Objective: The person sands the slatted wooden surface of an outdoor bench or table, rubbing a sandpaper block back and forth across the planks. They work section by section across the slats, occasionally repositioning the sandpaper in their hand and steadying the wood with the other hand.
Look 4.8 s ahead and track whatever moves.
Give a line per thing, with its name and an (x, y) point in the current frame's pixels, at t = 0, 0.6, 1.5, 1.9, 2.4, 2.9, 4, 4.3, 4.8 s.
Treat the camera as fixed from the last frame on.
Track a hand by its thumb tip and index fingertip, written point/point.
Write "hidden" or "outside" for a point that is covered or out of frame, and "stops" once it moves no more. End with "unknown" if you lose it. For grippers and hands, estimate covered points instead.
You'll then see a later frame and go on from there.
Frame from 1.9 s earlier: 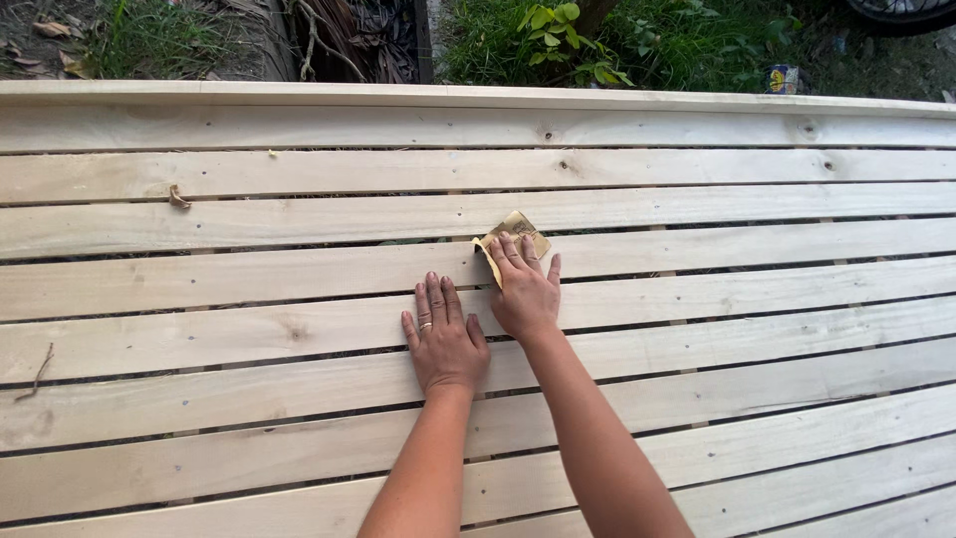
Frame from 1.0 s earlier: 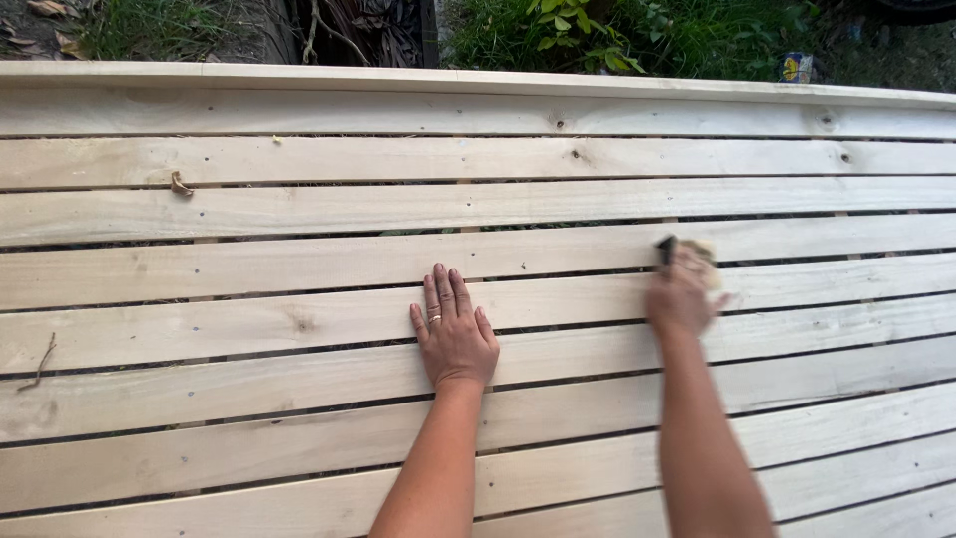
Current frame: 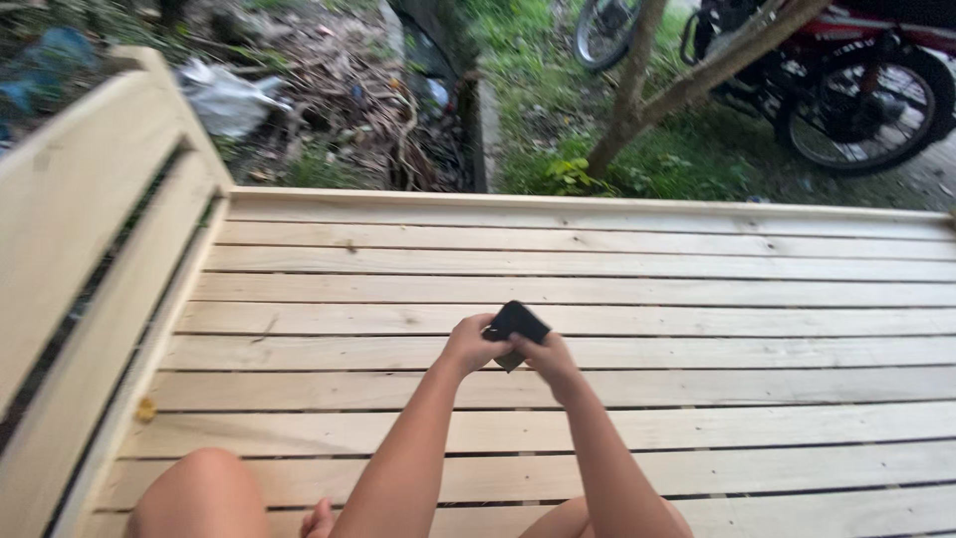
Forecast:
tan and black sandpaper sheet: (515, 330) (409, 288) (507, 320) (475, 277) (463, 292) (495, 311) (586, 289) (536, 311) (578, 288)
left hand: (511, 347)/(506, 323) (417, 308)/(404, 306) (513, 329)/(516, 303) (479, 280)/(488, 252) (466, 292)/(470, 268) (506, 320)/(513, 294) (596, 305)/(602, 287) (542, 331)/(552, 308) (588, 305)/(594, 281)
right hand: (508, 332)/(505, 336) (576, 324)/(581, 304) (651, 437)/(687, 419) (644, 448)/(682, 425) (641, 399)/(686, 380) (592, 330)/(603, 299) (605, 330)/(628, 310) (601, 329)/(627, 310) (613, 328)/(637, 310)

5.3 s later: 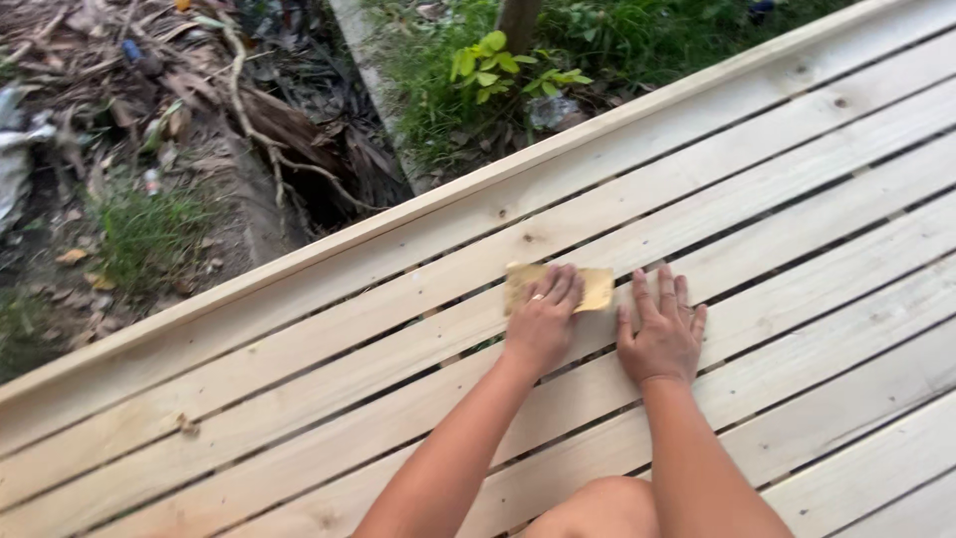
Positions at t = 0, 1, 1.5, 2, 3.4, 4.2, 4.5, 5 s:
tan and black sandpaper sheet: (559, 288) (614, 203) (650, 202) (434, 336) (57, 524) outside stops
small curled brown dry leaf: (187, 426) (187, 426) (187, 426) (187, 426) (216, 418) (124, 446) stops
left hand: (573, 316)/(579, 275) (647, 262)/(655, 224) (648, 278)/(659, 243) (476, 360)/(469, 323) (315, 409)/(294, 369) (339, 320)/(312, 307) (335, 320)/(330, 325) (308, 318)/(295, 325)
right hand: (621, 308)/(638, 270) (636, 317)/(666, 279) (631, 321)/(660, 284) (643, 312)/(669, 276) (560, 308)/(593, 274) (546, 307)/(578, 277) (486, 329)/(509, 289) (484, 329)/(507, 289)

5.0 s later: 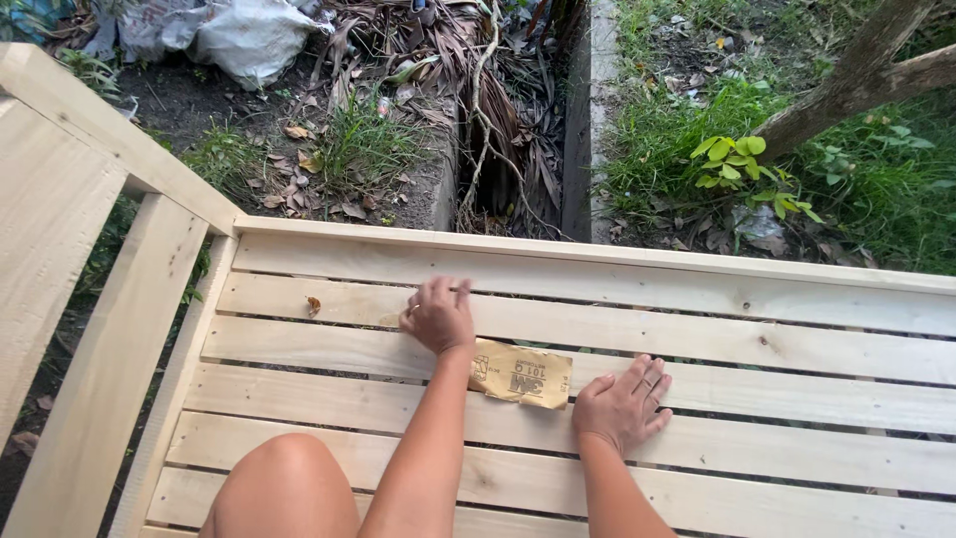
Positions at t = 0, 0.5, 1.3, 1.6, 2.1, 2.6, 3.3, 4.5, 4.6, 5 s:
tan and black sandpaper sheet: (518, 374) (518, 374) (428, 374) (433, 363) (571, 352) (602, 360) (557, 297) (467, 293) (363, 298) (619, 361)
left hand: (465, 281)/(450, 280) (373, 286)/(356, 261) (476, 397)/(429, 339) (448, 369)/(433, 330) (532, 351)/(539, 307) (571, 370)/(572, 324) (529, 320)/(521, 282) (447, 322)/(462, 275) (378, 315)/(372, 284) (586, 388)/(601, 344)
right hand: (610, 378)/(649, 356) (612, 377)/(651, 354) (606, 372)/(643, 350) (642, 385)/(681, 367) (639, 388)/(666, 364) (628, 385)/(665, 364) (629, 393)/(668, 371) stops

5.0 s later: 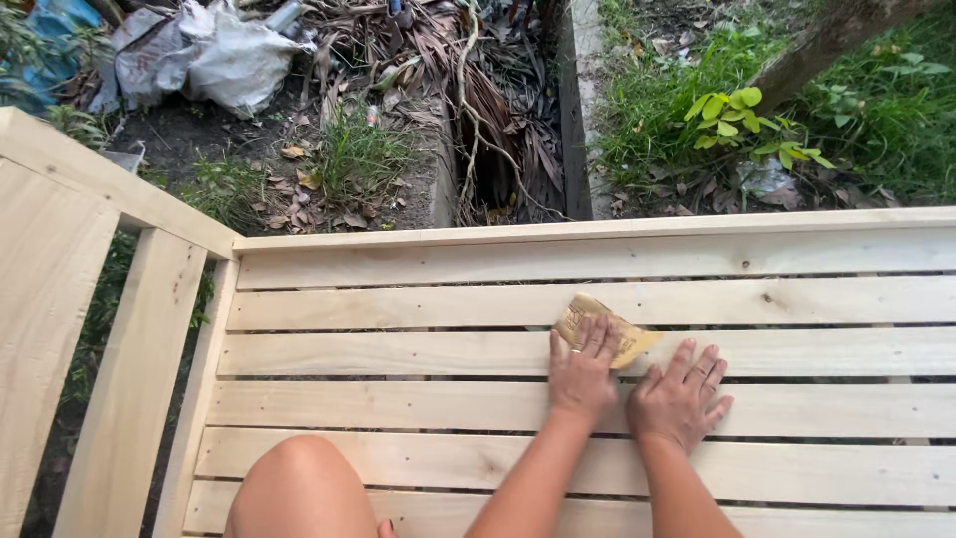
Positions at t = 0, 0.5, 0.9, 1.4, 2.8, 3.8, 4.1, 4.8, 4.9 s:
tan and black sandpaper sheet: (603, 332) (463, 312) (458, 298) (652, 306) (548, 368) (649, 251) (638, 246) (620, 280) (608, 280)
left hand: (603, 367)/(613, 321) (475, 332)/(467, 292) (467, 319)/(480, 271) (671, 336)/(671, 299) (550, 395)/(556, 341) (539, 340)/(509, 306) (550, 344)/(519, 306) stops
right hand: (654, 367)/(691, 341) (650, 365)/(689, 337) (650, 366)/(688, 338) (634, 370)/(682, 339) (679, 389)/(700, 348) (638, 271)/(645, 274) (627, 270)/(628, 269) (647, 289)/(635, 287) (634, 289)/(617, 287)

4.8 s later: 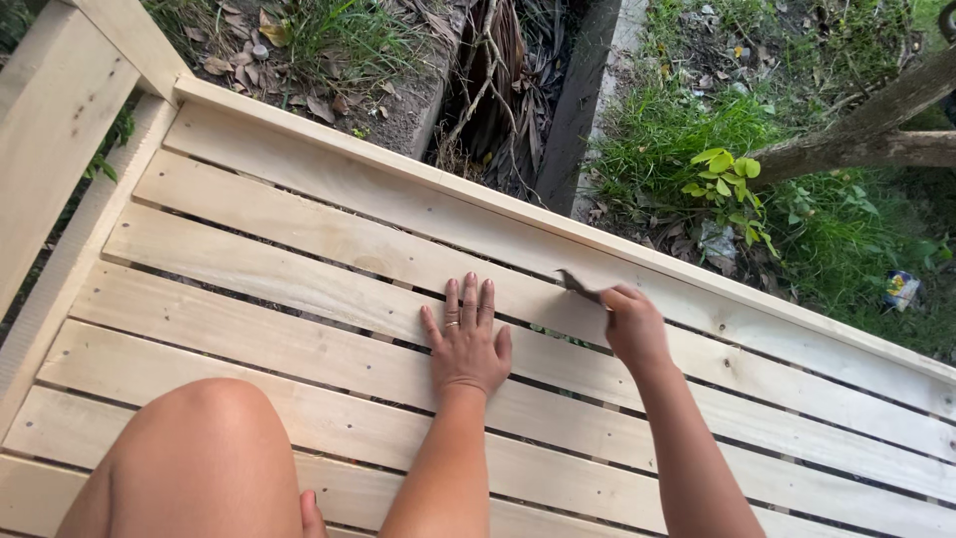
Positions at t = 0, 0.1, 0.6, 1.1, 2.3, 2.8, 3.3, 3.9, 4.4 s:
tan and black sandpaper sheet: (583, 288) (572, 284) (524, 266) (512, 270) (437, 249) (465, 258) (474, 270) (420, 253) (429, 242)
left hand: (504, 330)/(486, 281) (504, 328)/(485, 280) (502, 328)/(483, 279) (504, 330)/(484, 282) (447, 307)/(405, 269) (450, 308)/(409, 268) (453, 304)/(410, 265) (457, 306)/(417, 266) (456, 309)/(417, 268)
right hand: (603, 306)/(594, 301) (592, 302)/(578, 294) (565, 296)/(548, 283) (540, 294)/(531, 282) (470, 269)/(457, 250) (483, 273)/(470, 254) (497, 289)/(483, 265) (465, 267)/(443, 243) (464, 266)/(447, 249)

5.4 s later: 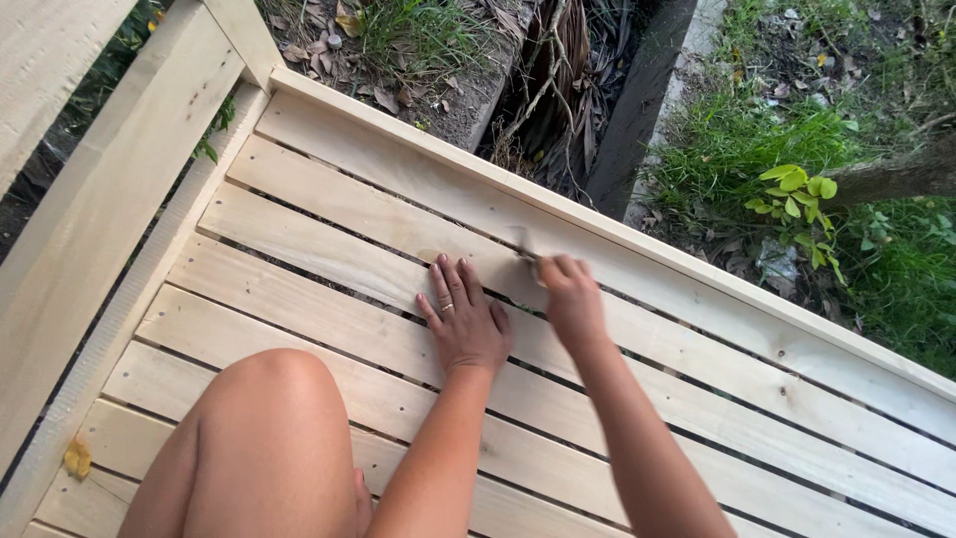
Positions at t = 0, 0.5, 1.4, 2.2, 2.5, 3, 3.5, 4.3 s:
tan and black sandpaper sheet: (530, 259) (541, 274) (568, 291) (553, 286) (555, 284) (593, 303) (562, 291) (564, 297)
right hand: (553, 284)/(541, 268) (563, 290)/(550, 265) (588, 305)/(579, 281) (581, 297)/(572, 279) (601, 304)/(588, 293) (607, 310)/(595, 291) (610, 309)/(601, 298) (582, 308)/(576, 284)

